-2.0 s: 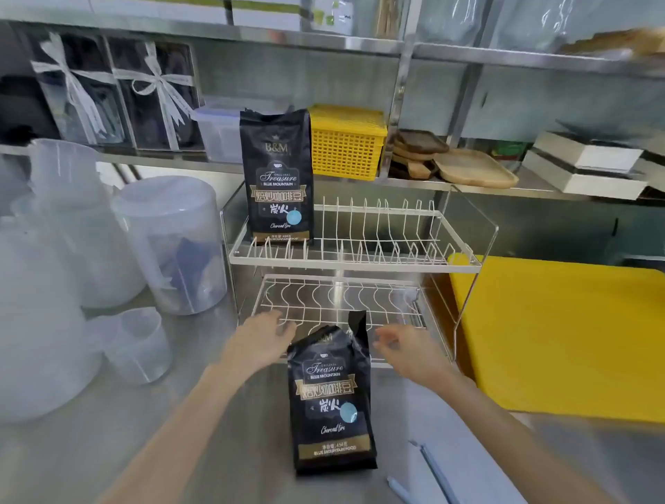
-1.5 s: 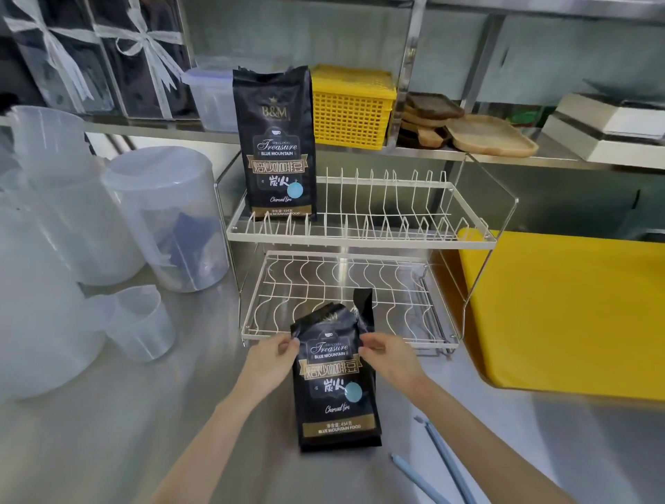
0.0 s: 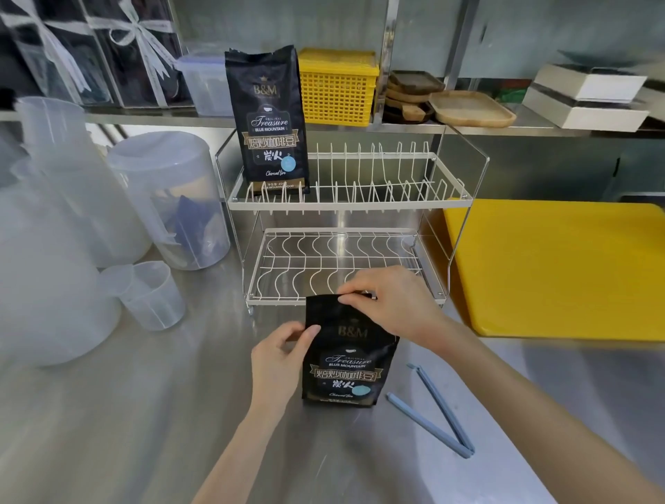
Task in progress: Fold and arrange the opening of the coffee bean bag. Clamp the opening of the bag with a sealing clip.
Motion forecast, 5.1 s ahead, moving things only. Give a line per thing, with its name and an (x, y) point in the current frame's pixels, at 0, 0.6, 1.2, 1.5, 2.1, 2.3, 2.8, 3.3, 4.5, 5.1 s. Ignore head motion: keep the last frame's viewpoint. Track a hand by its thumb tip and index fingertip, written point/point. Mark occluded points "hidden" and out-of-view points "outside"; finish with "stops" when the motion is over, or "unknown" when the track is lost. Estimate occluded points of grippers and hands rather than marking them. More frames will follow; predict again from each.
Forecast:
black coffee bean bag: (347, 356) (348, 356) (362, 366) (364, 368) (364, 371) (368, 372) (365, 385) stops
light blue sealing clip: (436, 418) (436, 418) (436, 418) (436, 418) (436, 418) (436, 418) (436, 418) (436, 418) (436, 336) (382, 344)
left hand: (316, 327)/(316, 337) (329, 322)/(325, 310) (335, 323)/(337, 320) (327, 336)/(338, 346) (324, 335)/(327, 328) (341, 341)/(348, 334) (338, 353)/(338, 342) (339, 361)/(341, 348) (331, 358)/(338, 349) (324, 371)/(325, 350)
right hand: (341, 290)/(332, 287) (382, 290)/(392, 245) (378, 338)/(380, 313) (387, 337)/(388, 339) (395, 333)/(399, 328) (398, 335)/(396, 332) (394, 343)/(388, 337) (424, 361)/(421, 344) (449, 359)/(450, 354) (402, 356)/(397, 334)

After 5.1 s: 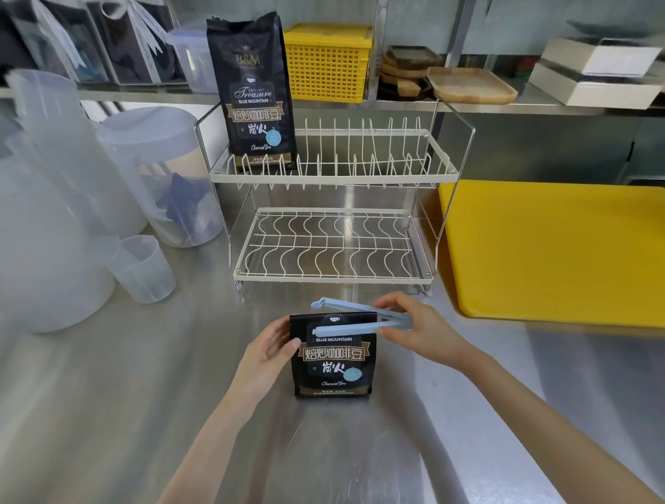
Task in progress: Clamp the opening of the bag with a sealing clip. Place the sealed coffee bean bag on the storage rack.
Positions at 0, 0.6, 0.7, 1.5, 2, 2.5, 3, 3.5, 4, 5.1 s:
black coffee bean bag: (334, 355) (333, 354) (333, 355) (333, 354) (331, 355) (331, 357) (331, 357) (332, 352) (332, 352) (327, 292)
light blue sealing clip: (362, 319) (327, 318) (326, 318) (327, 319) (323, 319) (326, 321) (330, 320) (331, 317) (332, 315) (328, 249)
left hand: (298, 341)/(300, 320) (299, 342)/(299, 329) (301, 343)/(300, 329) (297, 323)/(294, 309) (300, 321)/(293, 316) (298, 324)/(288, 326) (296, 321)/(286, 330) (300, 337)/(293, 316) (302, 340)/(287, 301) (294, 292)/(289, 292)
right hand: (375, 327)/(371, 307) (342, 329)/(344, 308) (342, 328)/(345, 309) (343, 328)/(346, 314) (318, 323)/(314, 290) (310, 317)/(307, 305) (309, 318)/(306, 307) (360, 321)/(374, 286) (366, 344)/(361, 341) (369, 290)/(365, 283)

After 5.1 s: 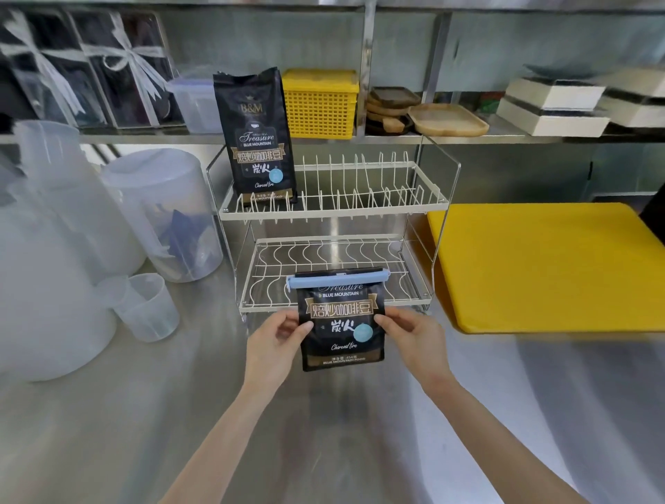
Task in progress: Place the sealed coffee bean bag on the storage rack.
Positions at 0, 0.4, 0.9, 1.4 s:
black coffee bean bag: (341, 319) (333, 235) (321, 141) (322, 143)
light blue sealing clip: (339, 279) (332, 190) (318, 91) (321, 106)
left hand: (310, 322)/(307, 322) (299, 236)/(296, 234) (287, 137)/(282, 136) (296, 140)/(291, 139)
right hand: (380, 315)/(375, 309) (375, 230)/(372, 222) (363, 131)/(362, 121) (354, 135)/(356, 129)

